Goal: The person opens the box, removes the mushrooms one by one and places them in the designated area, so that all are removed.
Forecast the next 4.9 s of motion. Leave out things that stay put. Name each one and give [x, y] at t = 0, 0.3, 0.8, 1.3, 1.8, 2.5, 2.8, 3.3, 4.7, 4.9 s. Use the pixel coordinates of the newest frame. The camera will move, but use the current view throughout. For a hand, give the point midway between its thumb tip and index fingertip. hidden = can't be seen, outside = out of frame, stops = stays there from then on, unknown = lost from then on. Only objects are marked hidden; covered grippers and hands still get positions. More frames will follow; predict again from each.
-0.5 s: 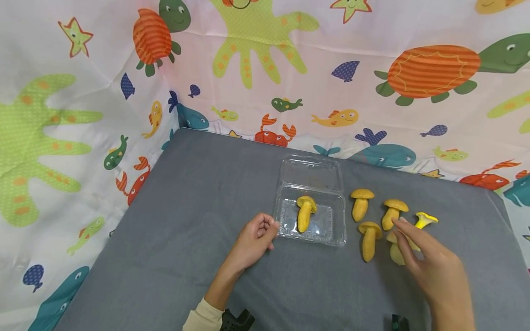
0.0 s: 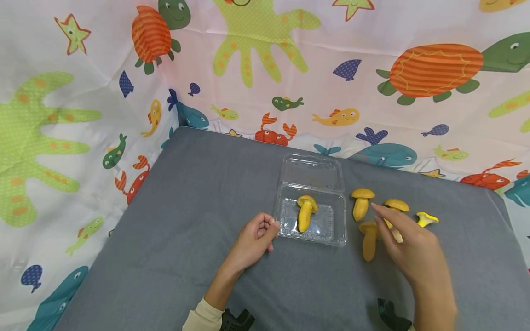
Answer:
right hand: [374, 213] [359, 210] [341, 205] [325, 203] [319, 203] [313, 203] [313, 204] [313, 204] [314, 201] [317, 200]

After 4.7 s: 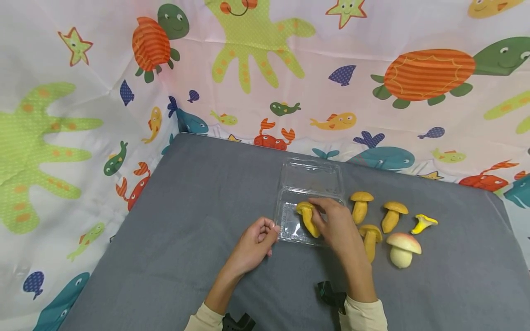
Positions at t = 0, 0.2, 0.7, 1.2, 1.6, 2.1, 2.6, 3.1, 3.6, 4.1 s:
yellow toy mushroom with a thick stem: [308, 218] [310, 215] [316, 212] [337, 216] [366, 218] [389, 222] [412, 231] [433, 243] [443, 254] [436, 256]
right hand: [312, 204] [315, 203] [322, 199] [345, 203] [376, 205] [401, 209] [426, 218] [450, 230] [459, 242] [451, 244]

